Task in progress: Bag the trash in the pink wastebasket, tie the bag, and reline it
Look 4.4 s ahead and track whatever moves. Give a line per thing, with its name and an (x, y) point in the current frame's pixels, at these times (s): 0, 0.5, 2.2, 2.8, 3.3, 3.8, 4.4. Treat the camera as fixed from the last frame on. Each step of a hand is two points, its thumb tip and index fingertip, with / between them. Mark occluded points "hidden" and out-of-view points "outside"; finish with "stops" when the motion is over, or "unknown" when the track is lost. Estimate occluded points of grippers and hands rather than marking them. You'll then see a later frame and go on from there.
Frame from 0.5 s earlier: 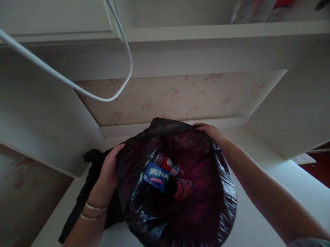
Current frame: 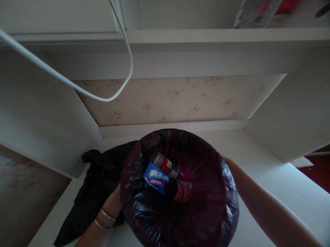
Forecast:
pink plastic wastebasket: (179, 193) (180, 193) (181, 164) stops
black bag containing trash: (179, 190) (180, 192) (181, 162) stops

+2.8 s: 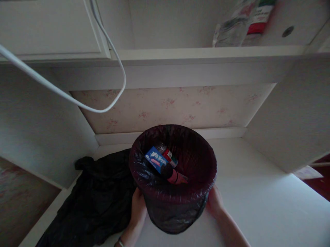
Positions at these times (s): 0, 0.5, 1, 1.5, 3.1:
right hand: (202, 176)/(199, 178) (199, 178)/(197, 176) (197, 180)/(197, 175) (197, 180)/(197, 174) (226, 195)/(233, 177)

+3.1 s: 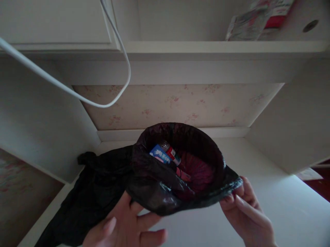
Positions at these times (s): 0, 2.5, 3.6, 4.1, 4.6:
black bag containing trash: (179, 170) (178, 152) (177, 152) (174, 143) (169, 142)
right hand: (231, 195)/(238, 177) (204, 117)/(204, 115) (186, 115)/(186, 112) (206, 110)/(207, 103) (234, 164)/(211, 136)

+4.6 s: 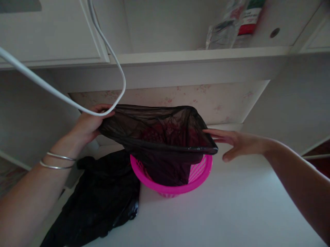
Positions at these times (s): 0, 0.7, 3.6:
black bag containing trash: (164, 142) (171, 143) (195, 184)
right hand: (222, 159)/(202, 134) (211, 146)/(200, 130) (199, 151)/(191, 157)

